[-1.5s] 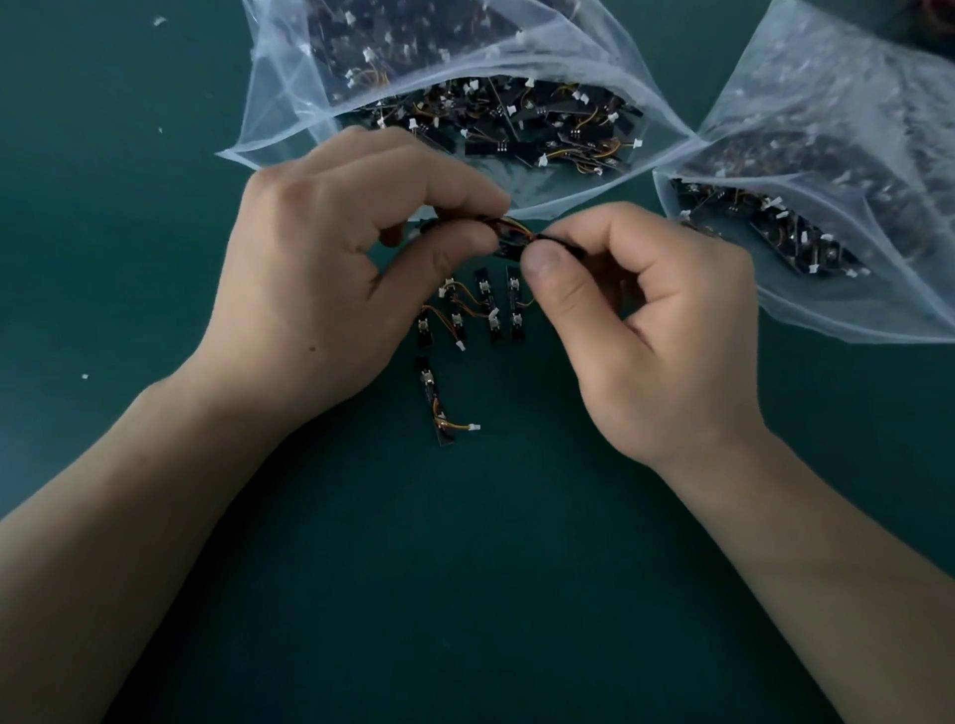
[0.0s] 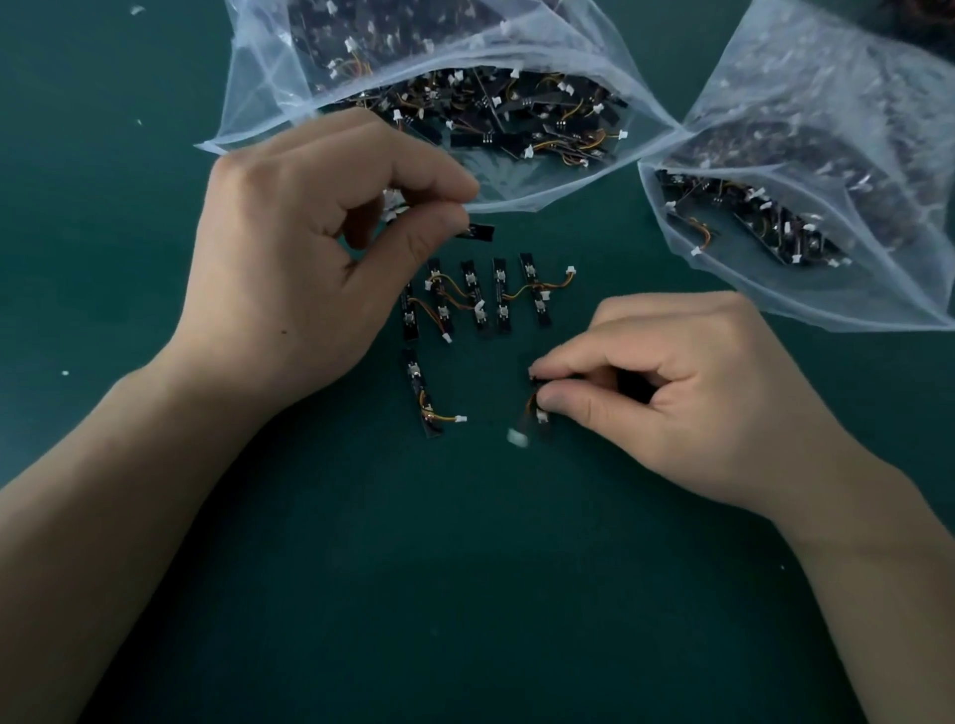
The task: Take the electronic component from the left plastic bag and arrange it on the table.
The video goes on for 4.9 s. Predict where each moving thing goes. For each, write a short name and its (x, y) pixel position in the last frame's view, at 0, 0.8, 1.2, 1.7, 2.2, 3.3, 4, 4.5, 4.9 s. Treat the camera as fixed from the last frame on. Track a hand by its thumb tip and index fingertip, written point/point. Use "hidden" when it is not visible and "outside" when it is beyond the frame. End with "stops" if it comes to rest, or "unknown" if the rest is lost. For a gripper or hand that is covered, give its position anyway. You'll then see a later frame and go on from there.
black circuit strip with orange wires: (540, 400) (497, 392) (490, 390) (461, 386) stops
left hand: (439, 195)/(438, 190) (441, 199)/(440, 198) (441, 203)/(440, 201) (445, 208)/(444, 206) (441, 203)/(440, 201) (435, 204)/(443, 200) (387, 147)/(418, 137) (374, 252)/(398, 252) (404, 302)/(434, 257)
right hand: (541, 390)/(544, 382) (513, 400)/(509, 385) (491, 391)/(498, 378) (463, 374)/(477, 378) (462, 371)/(464, 376) (465, 378)/(461, 382) (496, 319)/(509, 315) (469, 309)/(483, 298) (472, 310)/(482, 299)

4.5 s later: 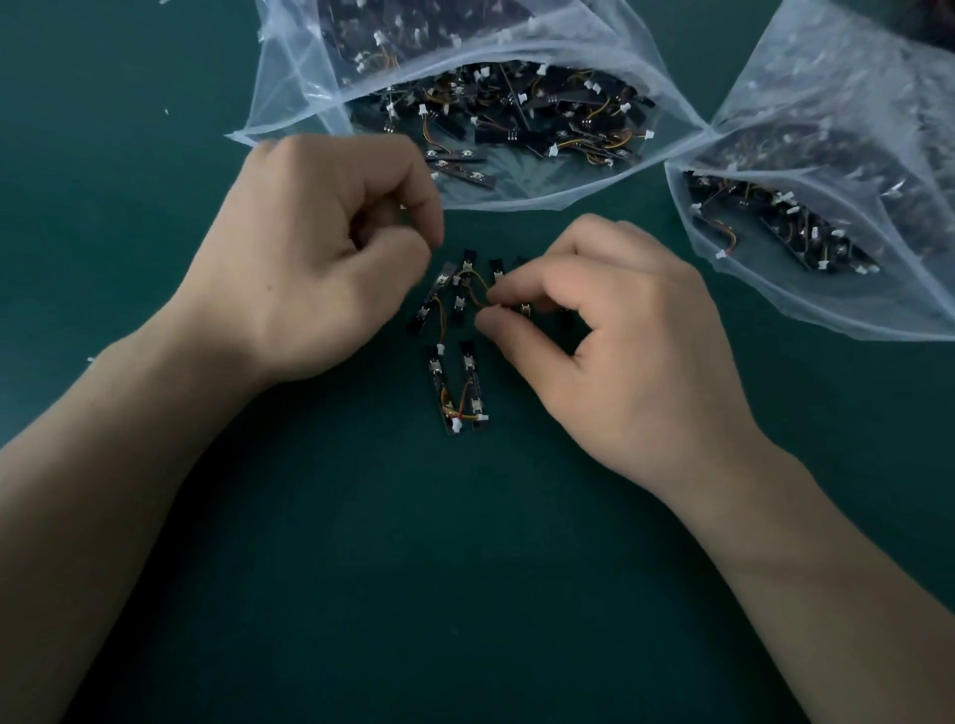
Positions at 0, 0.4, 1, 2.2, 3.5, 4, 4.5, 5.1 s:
black circuit strip with orange wires: hidden hidden hidden hidden hidden hidden (484, 259) (531, 279)
left hand: (397, 247)/(421, 248) (427, 298)/(456, 254) (430, 294)/(456, 237) (436, 285)/(422, 245) (417, 269)/(421, 232) (425, 252)/(429, 219) (454, 267)/(467, 204) (503, 255)/(498, 251)
right hand: (490, 307)/(504, 296) (493, 308)/(503, 297) (504, 299)/(508, 290) (505, 298)/(512, 294) (486, 361)/(502, 369) (490, 357)/(499, 365) (524, 301)/(539, 256) (575, 274)/(580, 286)

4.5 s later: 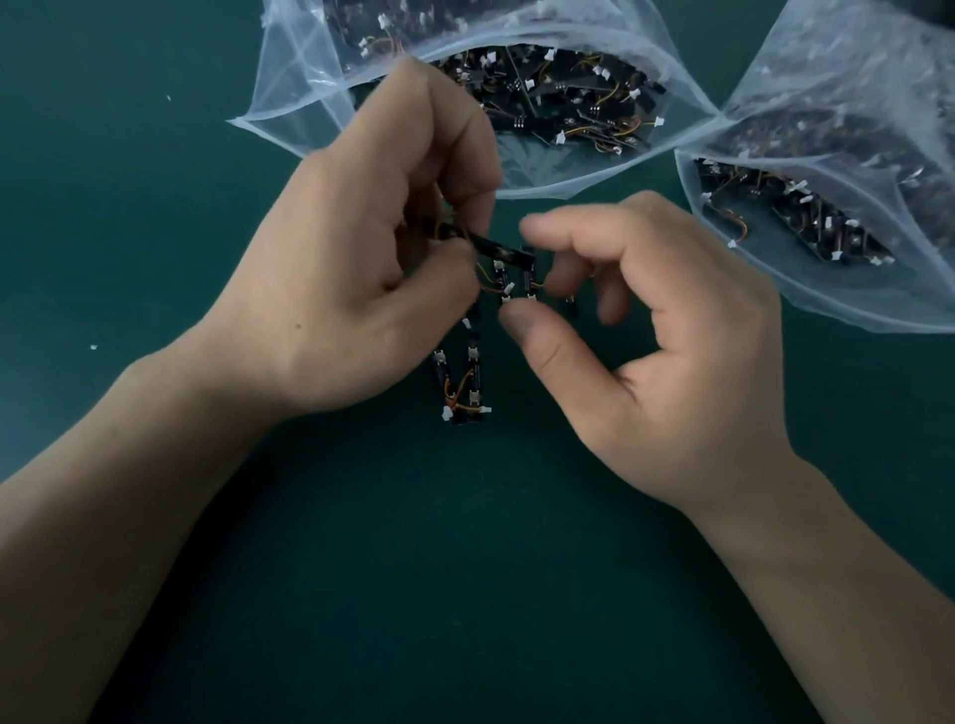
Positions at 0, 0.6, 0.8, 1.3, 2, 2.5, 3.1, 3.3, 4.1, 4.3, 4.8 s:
black circuit strip with orange wires: (489, 246) (537, 267) (559, 281) (544, 371) (539, 371) (519, 381) stops
black circuit strip with orange wires: hidden hidden hidden hidden hidden hidden hidden hidden hidden (568, 128) (626, 168)
left hand: (459, 255)/(472, 190) (509, 243)/(504, 239) (535, 271)/(531, 265) (440, 202)/(469, 191) (428, 196)/(457, 189) (410, 180)/(442, 176) (426, 133)/(448, 104) (432, 127)/(442, 99) (458, 97)/(487, 100) (516, 128)/(542, 116) (580, 215)/(605, 160)
right hand: (530, 290)/(546, 244) (582, 263)/(587, 275) (569, 291)/(580, 323) (565, 382)/(597, 406) (558, 396)/(564, 394) (534, 400)/(554, 420) (551, 338)/(573, 368) (549, 338)/(571, 368) (657, 230)/(647, 253) (607, 227)/(637, 168) (615, 197)/(633, 195)

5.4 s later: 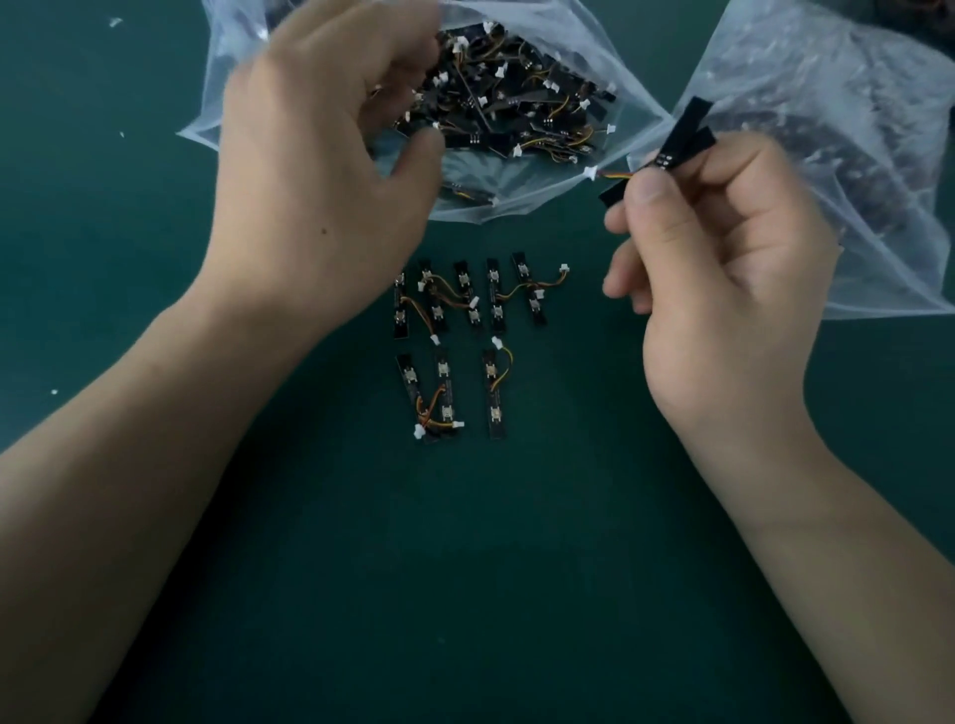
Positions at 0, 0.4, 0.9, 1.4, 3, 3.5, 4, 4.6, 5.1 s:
black circuit strip with orange wires: (675, 140) (589, 180) (577, 185) (564, 357) (563, 376) stops
black circuit strip with orange wires: (657, 167) (576, 206) (528, 171) (488, 145) (533, 201) (570, 309) (553, 341) (525, 382) (526, 388)
left hand: (411, 142)/(420, 95) (562, 227)/(576, 192) (533, 194)/(527, 181) (480, 164)/(474, 144) (510, 202)/(527, 195) (539, 284)/(526, 279) (466, 261)/(527, 250) (443, 235)/(507, 234) (419, 202)/(486, 203)
right hand: (651, 175)/(661, 193) (580, 211)/(578, 212) (591, 218)/(587, 187) (571, 373)/(598, 371) (597, 318)/(605, 318) (622, 276)/(612, 271) (594, 290)/(586, 280) (554, 337)/(546, 327) (590, 297)/(575, 297)

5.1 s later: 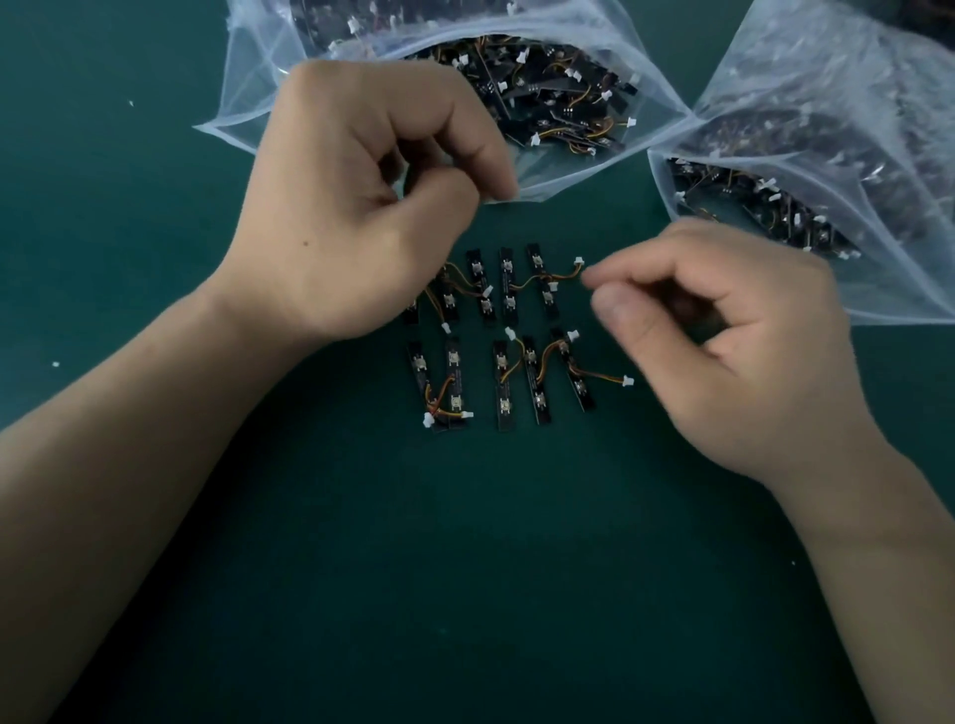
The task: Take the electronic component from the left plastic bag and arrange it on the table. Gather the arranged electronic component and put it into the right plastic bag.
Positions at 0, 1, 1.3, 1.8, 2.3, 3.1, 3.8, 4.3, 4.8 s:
black circuit strip with orange wires: (425, 385) (425, 385) (425, 385) (425, 385) (425, 385) (425, 385) (476, 398) hidden hidden
black circuit strip with orange wires: (454, 381) (454, 381) (454, 381) (454, 381) (454, 381) (454, 381) (498, 397) hidden hidden
black circuit strip with orange wires: (480, 285) (480, 285) (480, 285) (505, 283) hidden hidden hidden hidden hidden
black circuit strip with orange wires: (543, 281) (543, 281) (543, 281) (543, 281) (576, 296) (630, 321) hidden hidden hidden
left hand: (437, 185)/(506, 189) (397, 212)/(341, 223) (410, 222)/(356, 221) (445, 217)/(455, 270) (451, 216)/(478, 231) (402, 312)/(488, 310) (477, 404)/(510, 338) (531, 331)/(556, 328) (528, 308)/(545, 308)
right hand: (605, 290)/(591, 290) (640, 256)/(650, 291) (640, 261)/(652, 296) (646, 240)/(633, 277) (519, 215)/(569, 223) (625, 312)/(632, 270) (440, 451)/(610, 298) (560, 355)/(588, 311) (575, 346)/(596, 307)

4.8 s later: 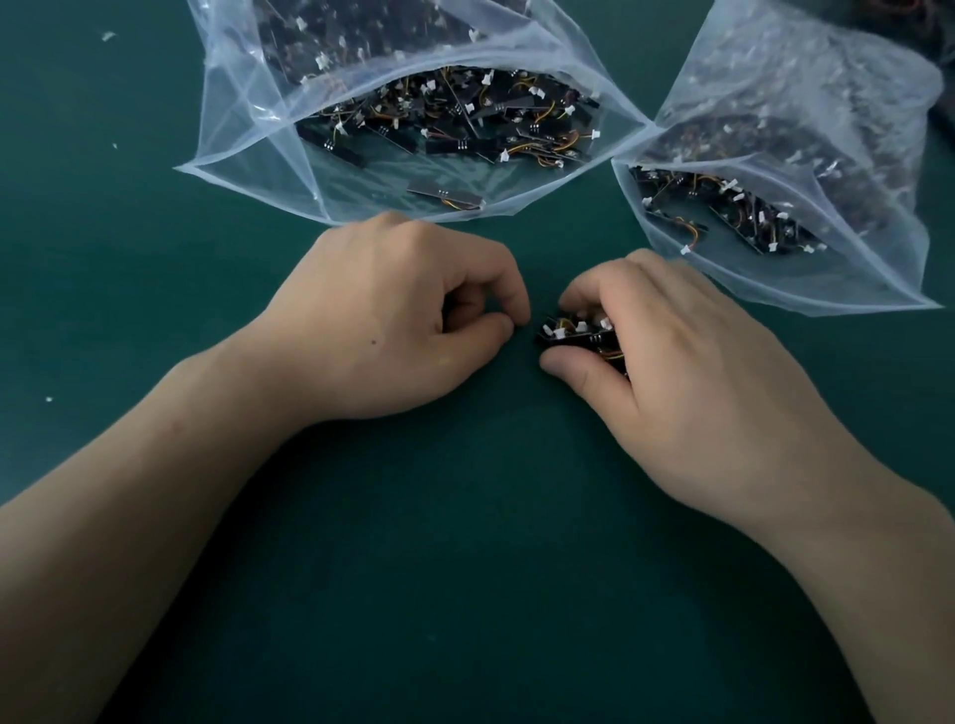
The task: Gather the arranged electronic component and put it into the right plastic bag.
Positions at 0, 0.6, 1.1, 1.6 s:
right hand: (549, 352)/(572, 314) (593, 303)/(605, 288) (714, 253)/(710, 241) (678, 244)/(671, 244)

